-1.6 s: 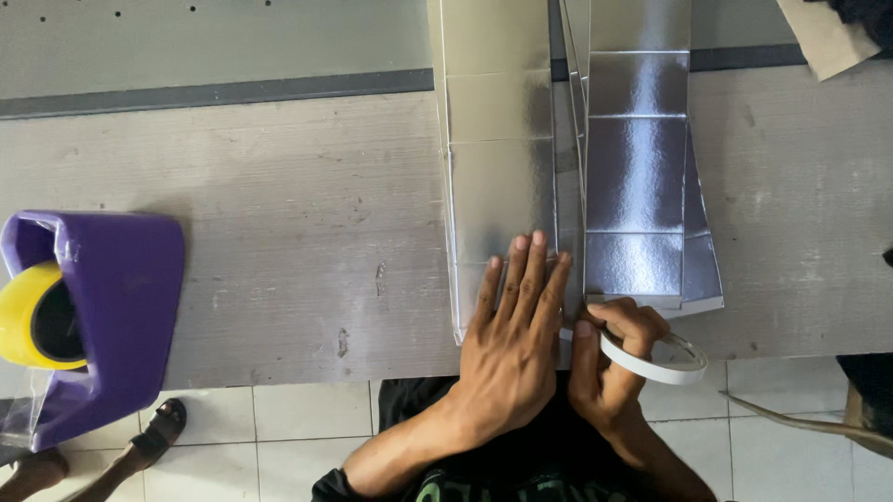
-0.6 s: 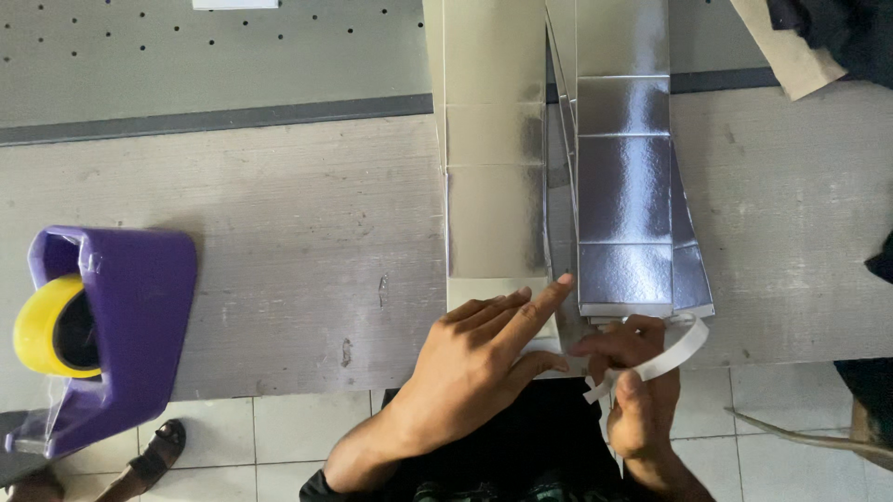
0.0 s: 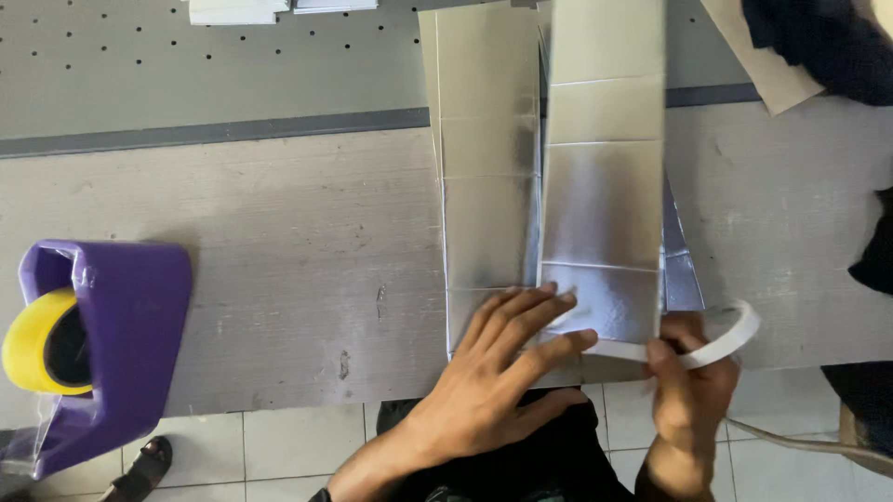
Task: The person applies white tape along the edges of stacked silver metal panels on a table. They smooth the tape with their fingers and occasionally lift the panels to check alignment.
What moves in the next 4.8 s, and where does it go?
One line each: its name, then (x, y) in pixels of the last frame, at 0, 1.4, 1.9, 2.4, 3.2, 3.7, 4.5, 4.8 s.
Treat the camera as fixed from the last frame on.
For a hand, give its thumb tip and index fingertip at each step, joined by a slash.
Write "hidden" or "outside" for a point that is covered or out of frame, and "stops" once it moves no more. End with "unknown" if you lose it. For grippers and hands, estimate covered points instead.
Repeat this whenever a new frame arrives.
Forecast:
white tape roll: (705, 336) (542, 350) (541, 357) (539, 356) (648, 359) (638, 358) (641, 357) (642, 351)
creased silver panel: (604, 146) (635, 149) stops
left hand: (584, 395)/(588, 337) (458, 366)/(458, 326) (437, 350)/(456, 324) (450, 352)/(460, 321) (456, 347)/(465, 328) (457, 348)/(468, 327) (451, 340)/(469, 327) (507, 344)/(530, 296)
right hand: (653, 347)/(643, 344) (471, 342)/(485, 299) (472, 344)/(481, 321) (472, 346)/(474, 319) (586, 349)/(612, 314) (549, 340)/(593, 316) (546, 337)/(583, 314) (576, 340)/(587, 317)

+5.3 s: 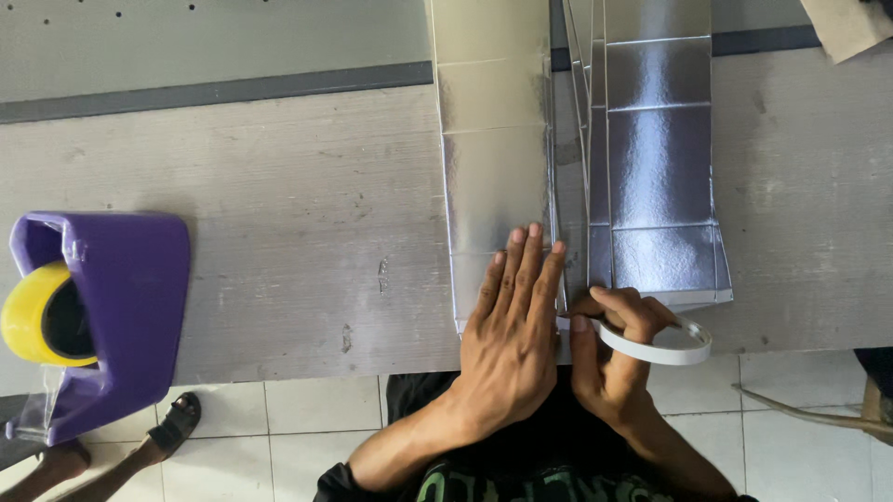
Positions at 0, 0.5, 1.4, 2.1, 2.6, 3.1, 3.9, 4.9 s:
white tape roll: (653, 337) (704, 409) (751, 330) (661, 369) (660, 388) (633, 338) (575, 325) (652, 354)
creased silver panel: (495, 130) (495, 130) (576, 131) (631, 103) stops
left hand: (558, 314)/(558, 249) (553, 355)/(566, 282) (557, 382)/(553, 327) (567, 389)/(562, 357) (547, 409)/(524, 393) (472, 338)/(467, 309) (450, 328)/(468, 307) (468, 330)/(480, 312)
right hand: (582, 320)/(595, 295) (643, 429)/(666, 396) (673, 321)/(674, 343) (587, 429)/(573, 343) (583, 385)/(625, 347) (550, 329)/(568, 289) (502, 318)/(498, 288) (582, 327)/(622, 301)

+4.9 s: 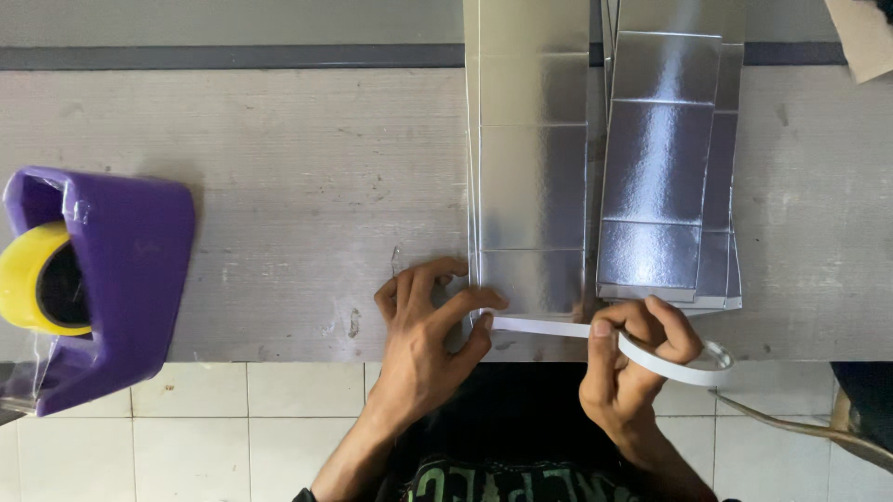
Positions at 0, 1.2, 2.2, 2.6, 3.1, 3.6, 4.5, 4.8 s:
white tape roll: (674, 357) (669, 345) (797, 435) (769, 405) (702, 340) (807, 327) (677, 365) (682, 371)
creased silver panel: (533, 125) (533, 125) (533, 125) (563, 130) (595, 132) (691, 92) (695, 100) (695, 100)
left hand: (487, 322)/(501, 305) (486, 318)/(499, 300) (583, 314)/(594, 253) (591, 347)/(600, 292) (637, 375)/(625, 347) (547, 330)/(547, 296) (588, 358)/(569, 338) (568, 372)/(547, 366)
right hand: (603, 327)/(647, 303) (569, 317)/(610, 293) (735, 411)/(771, 413) (701, 386)/(711, 374) (667, 391)/(614, 352) (731, 299)/(721, 312) (587, 398)/(590, 324) (598, 370)/(636, 318)

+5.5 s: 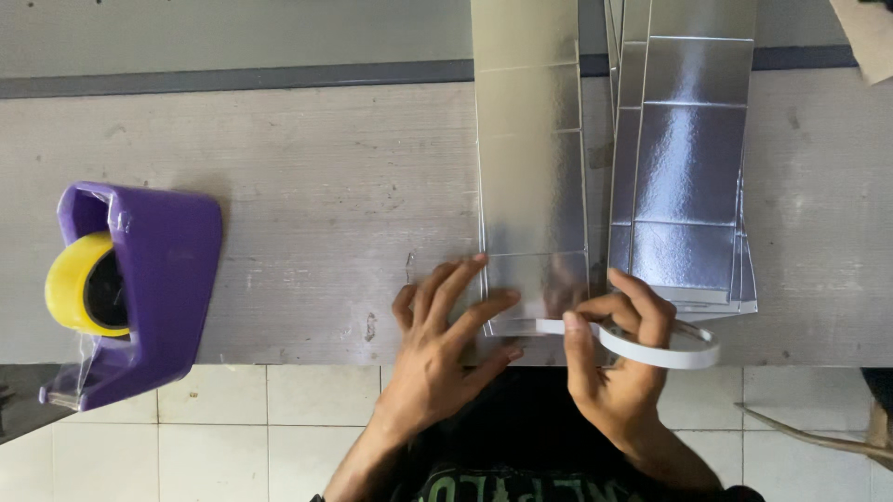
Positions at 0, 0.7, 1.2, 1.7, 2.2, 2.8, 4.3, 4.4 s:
white tape roll: (659, 343) (670, 343) (683, 368) (707, 363) (649, 371) (680, 385) (694, 378) (696, 378)
stack of silver panels: (530, 135) (530, 135) (541, 126) (546, 127) (540, 129) (517, 125) (538, 152) (538, 151)
left hand: (520, 349)/(512, 300) (531, 337)/(520, 284) (527, 347)/(522, 295) (496, 332)/(514, 294) (494, 346)/(460, 257) (457, 283)/(442, 243) (491, 296)/(519, 279) (491, 297)/(517, 280)
right hand: (571, 318)/(612, 275) (583, 344)/(595, 311) (590, 353)/(612, 323) (612, 350)/(619, 330) (558, 386)/(565, 323) (587, 391)/(609, 334) (561, 374)/(592, 351) (560, 375)/(591, 352)

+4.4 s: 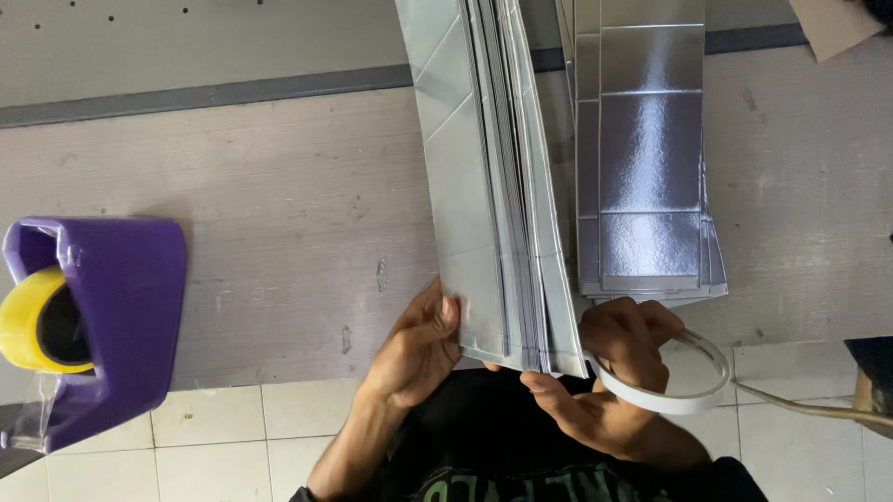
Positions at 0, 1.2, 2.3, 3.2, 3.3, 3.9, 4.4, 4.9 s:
white tape roll: (660, 371) (679, 426) (745, 365) (604, 386) (598, 381) (598, 376) (642, 356) (626, 335)
stack of silver panels: (484, 153) (447, 159) (454, 175) (422, 205) (420, 205) (467, 187) (473, 158) (466, 152)
left hand: (458, 302)/(486, 282) (487, 303)/(527, 273) (464, 305)/(523, 316) (400, 306)/(501, 271) (392, 306)/(525, 275) (454, 299)/(540, 281) (470, 286)/(454, 223) (445, 315)/(424, 260)
right hand: (527, 378)/(559, 350) (542, 391)/(536, 373) (745, 365)/(758, 353) (535, 405)/(567, 408) (529, 399)/(555, 401) (512, 411)/(549, 390) (527, 382)/(601, 381) (521, 355)/(552, 326)

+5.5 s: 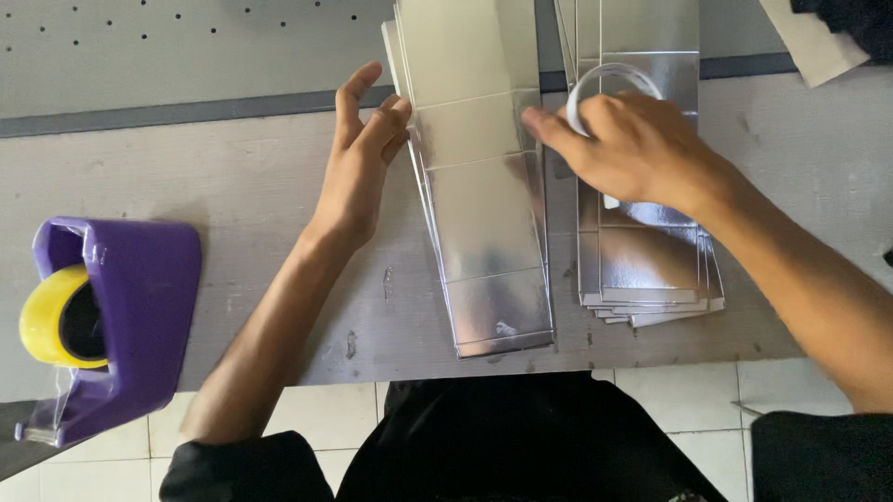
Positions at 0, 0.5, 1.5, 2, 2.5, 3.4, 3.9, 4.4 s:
white tape roll: (615, 103) (564, 101) (602, 316) (614, 320) (607, 318) (607, 324) (647, 337) (572, 407)
left hand: (399, 110)/(385, 71) (449, 126)/(392, 52) (486, 350)/(448, 304) (474, 348)/(439, 308) (472, 343)/(449, 316) (466, 346)/(453, 329) (484, 397)/(478, 369) (483, 404)/(466, 413)
right hand: (529, 117)/(618, 162) (494, 114)/(552, 152) (526, 346)/(548, 308) (528, 353)/(557, 308) (525, 354)/(553, 300) (533, 349)/(554, 306) (616, 379)/(597, 316) (501, 448)/(528, 388)

